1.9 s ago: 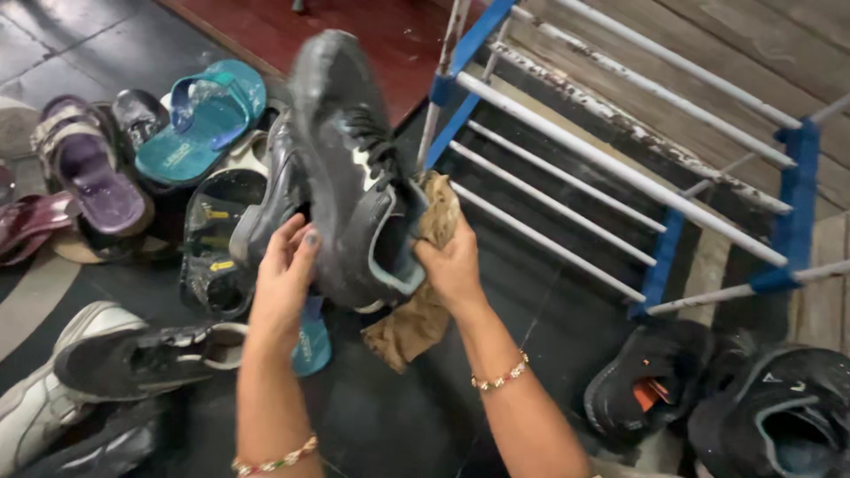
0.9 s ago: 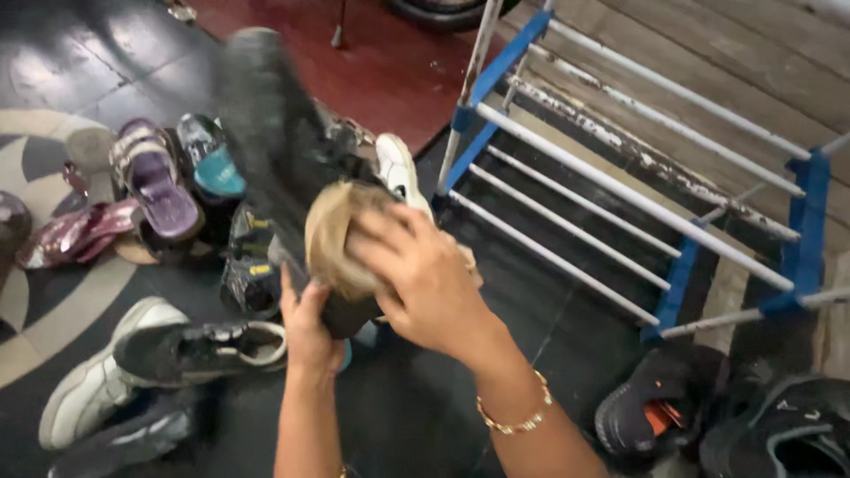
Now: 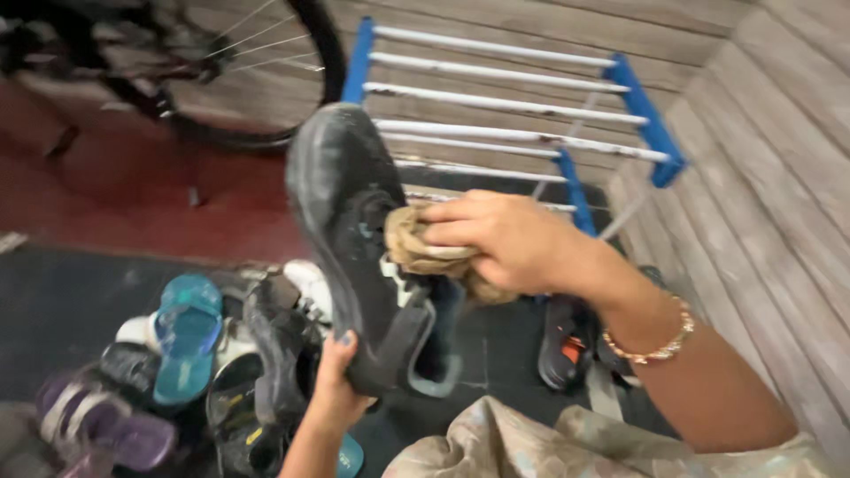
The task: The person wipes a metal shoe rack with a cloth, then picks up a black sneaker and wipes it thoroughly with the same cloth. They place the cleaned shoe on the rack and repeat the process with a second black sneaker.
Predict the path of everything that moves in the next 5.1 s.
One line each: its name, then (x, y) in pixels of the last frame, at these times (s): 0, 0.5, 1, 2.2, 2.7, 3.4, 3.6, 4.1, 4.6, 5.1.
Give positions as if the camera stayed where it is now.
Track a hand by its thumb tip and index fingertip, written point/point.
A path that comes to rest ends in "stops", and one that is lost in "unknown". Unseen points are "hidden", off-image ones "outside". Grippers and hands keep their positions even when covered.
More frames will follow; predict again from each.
black sneaker with white markings: (365, 252) (443, 227) (386, 195) (496, 207) (479, 130) (622, 148) (555, 152) (499, 85) (702, 47) outside
tan cloth: (428, 246) (688, 166) (500, 56) (605, 75) (662, 155) outside (630, 51) outside (794, 176) (827, 123)
left hand: (348, 334)/(359, 312) (407, 305)/(438, 292) (396, 211)/(415, 203) (466, 220)/(482, 220) (484, 215)/(495, 216) (590, 193)/(582, 176) (540, 200)/(539, 182) (479, 156)/(486, 146) (623, 135)/(626, 124) (788, 152)/(754, 125)
right hand: (479, 259)/(421, 239) (722, 148)/(671, 100) (538, 104)/(510, 39) (619, 107)/(614, 66) (680, 188)/(659, 145) outside (686, 108)/(650, 60) (631, 28)/outside (776, 107)/(787, 64) (811, 122)/outside

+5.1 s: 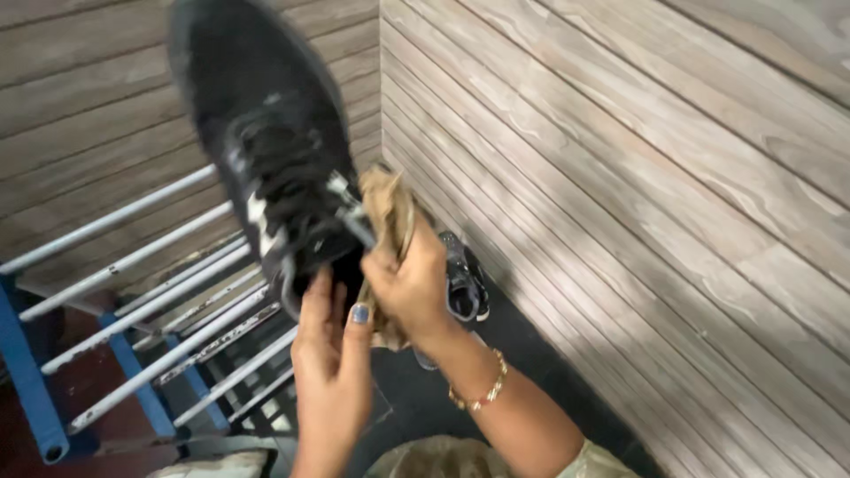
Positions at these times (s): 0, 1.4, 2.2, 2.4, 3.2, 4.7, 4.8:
black sneaker with white markings: (276, 153) outside (16, 369) (73, 389) (110, 393) (78, 453) (100, 434)
tan cloth: (385, 246) (88, 365) (67, 303) (11, 337) (54, 323) (114, 397) (91, 383)
left hand: (360, 316)/(339, 280) outside outside/(27, 397) outside/(73, 384) outside/(114, 408) outside/(107, 452) (136, 466)/(146, 435)
right hand: (376, 249)/(384, 201) (107, 325)/(29, 277) (138, 313)/(54, 283) (84, 363)/outside (104, 316)/(34, 316) (130, 404)/(87, 395) (132, 394)/(80, 384)

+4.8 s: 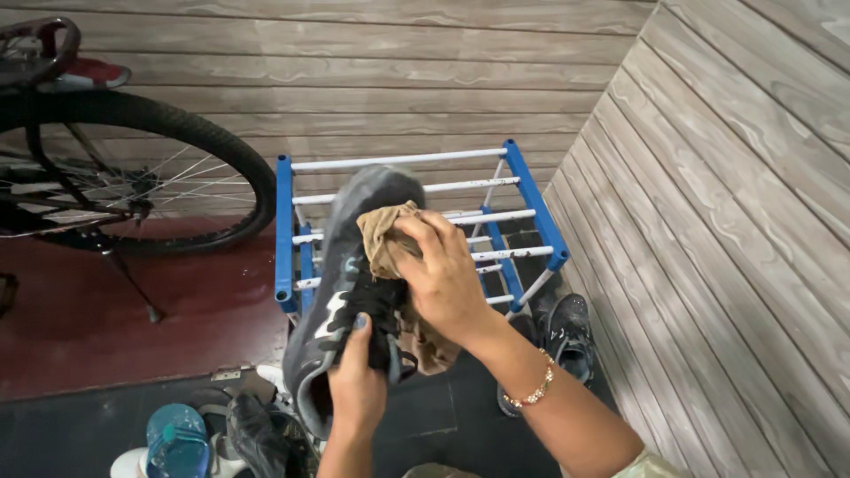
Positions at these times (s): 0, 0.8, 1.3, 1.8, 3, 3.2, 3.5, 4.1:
black sneaker with white markings: (352, 292) (338, 296) (330, 327) (309, 362) (331, 296) (329, 291) (339, 285) (337, 303)
tan cloth: (394, 252) (408, 255) (355, 272) (326, 319) (380, 292) (419, 278) (369, 234) (360, 261)
left hand: (364, 326)/(372, 310) (351, 325)/(359, 313) (375, 348)/(377, 334) (379, 358)/(374, 333) (302, 340)/(326, 313) (292, 347)/(320, 319) (297, 340)/(331, 306) (305, 339)/(338, 312)
right hand: (409, 274)/(391, 249) (421, 245)/(401, 223) (376, 270)/(351, 263) (337, 331)/(316, 324) (406, 298)/(377, 279) (445, 246)/(426, 201) (392, 261)/(353, 232) (365, 277)/(337, 248)

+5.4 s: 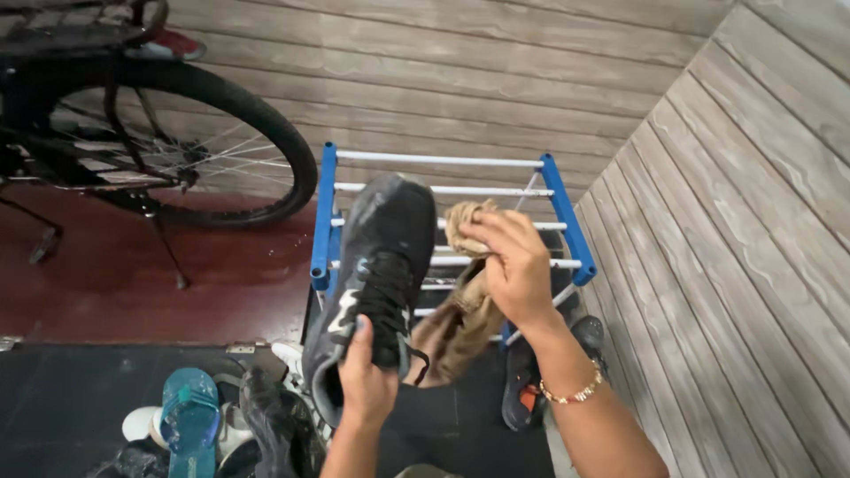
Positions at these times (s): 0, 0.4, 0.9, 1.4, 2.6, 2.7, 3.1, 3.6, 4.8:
black sneaker with white markings: (375, 285) (365, 313) (341, 332) (382, 302) (391, 259) (387, 254) (427, 237) (386, 231) (364, 250)
tan cloth: (465, 285) (439, 285) (377, 283) (450, 279) (432, 368) (433, 363) (468, 344) (495, 302) (450, 296)
left hand: (363, 317)/(379, 300) (384, 343)/(394, 329) (398, 345)/(401, 329) (344, 331)/(374, 307) (363, 273)/(407, 254) (410, 268)/(442, 267) (393, 301)/(374, 264) (386, 292)/(356, 261) (347, 304)/(386, 282)
right hand: (492, 248)/(463, 221) (450, 280)/(429, 246) (394, 318)/(357, 313) (466, 246)/(441, 216) (419, 336)/(428, 283) (429, 317)/(435, 272) (490, 261)/(483, 232) (511, 235)/(504, 225) (445, 250)/(431, 219)

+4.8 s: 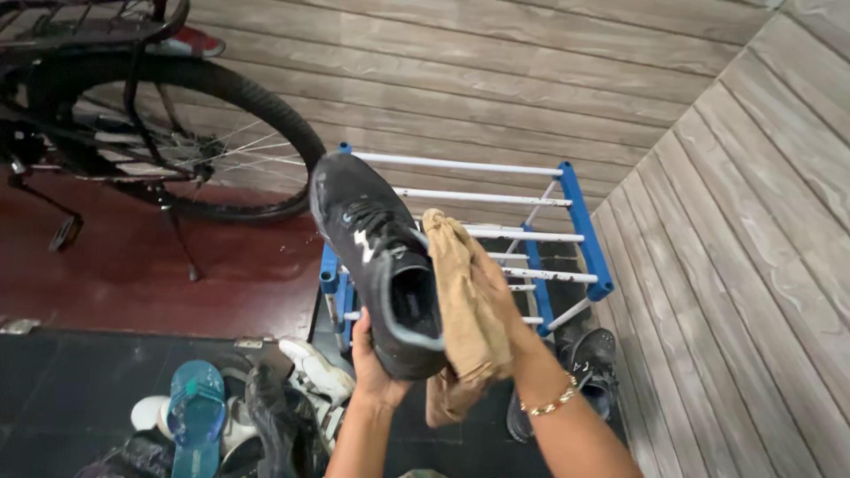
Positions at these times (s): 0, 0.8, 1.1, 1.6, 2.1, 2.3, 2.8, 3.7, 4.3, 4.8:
black sneaker with white markings: (381, 259) (366, 256) (389, 244) (410, 231) (404, 249) (372, 258) (405, 239) (408, 255) (373, 225) (456, 295)
tan cloth: (465, 312) (494, 322) (489, 372) (486, 338) (485, 318) (460, 314) (464, 313) (434, 251) (430, 342) (486, 428)
left hand: (361, 312)/(401, 292) (356, 321)/(382, 297) (377, 327)/(389, 295) (450, 343)/(418, 307) (451, 320)/(451, 311) (407, 310)/(424, 312) (396, 273)/(405, 268) (375, 301)/(395, 297) (357, 281)/(380, 263) (455, 361)/(471, 344)
right hand: (463, 265)/(450, 232) (529, 310)/(491, 293) (459, 306)/(465, 250) (482, 296)/(493, 265) (474, 306)/(485, 284) (449, 317)/(458, 292) (477, 299)/(467, 282) (448, 270)/(422, 241) (422, 346)/(440, 298) (476, 376)/(486, 340)

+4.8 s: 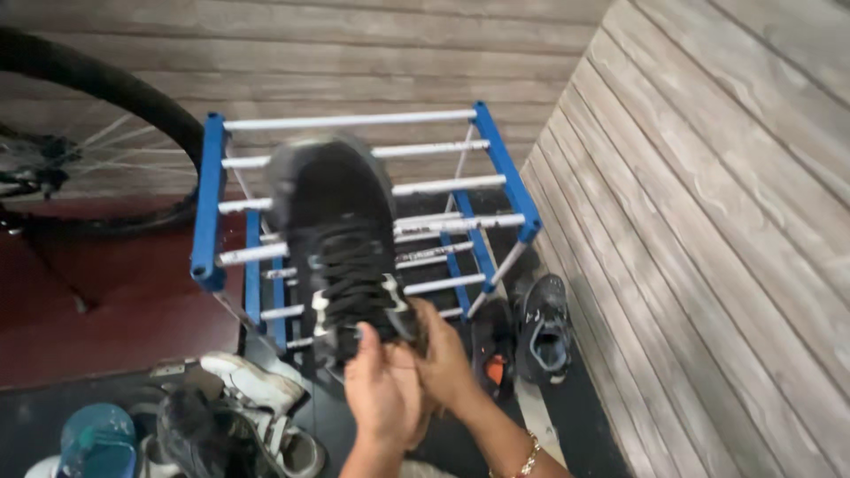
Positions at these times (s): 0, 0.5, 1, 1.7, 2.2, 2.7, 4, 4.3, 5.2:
black sneaker with white markings: (343, 252) (466, 349) (419, 379) (432, 282) (436, 271) (445, 278) stops
tan cloth: (420, 398) (500, 475) (461, 474) (439, 375) (438, 368) (444, 358) (500, 417) (603, 443) (616, 448)
left hand: (363, 330)/(380, 307) (466, 456)/(461, 427) (432, 432)/(406, 411) (435, 317)/(411, 305) (434, 306)/(418, 293) (434, 333)/(433, 324) (440, 377)/(430, 349) (600, 433)/(588, 388) (597, 388)/(600, 392)
right hand: (398, 343)/(404, 300) (494, 404)/(498, 382) (449, 407)/(464, 402) (441, 317)/(458, 305) (444, 310)/(458, 297) (449, 331)/(454, 308) (542, 419)/(550, 407) (612, 425)/(603, 387) (632, 458)/(624, 446)

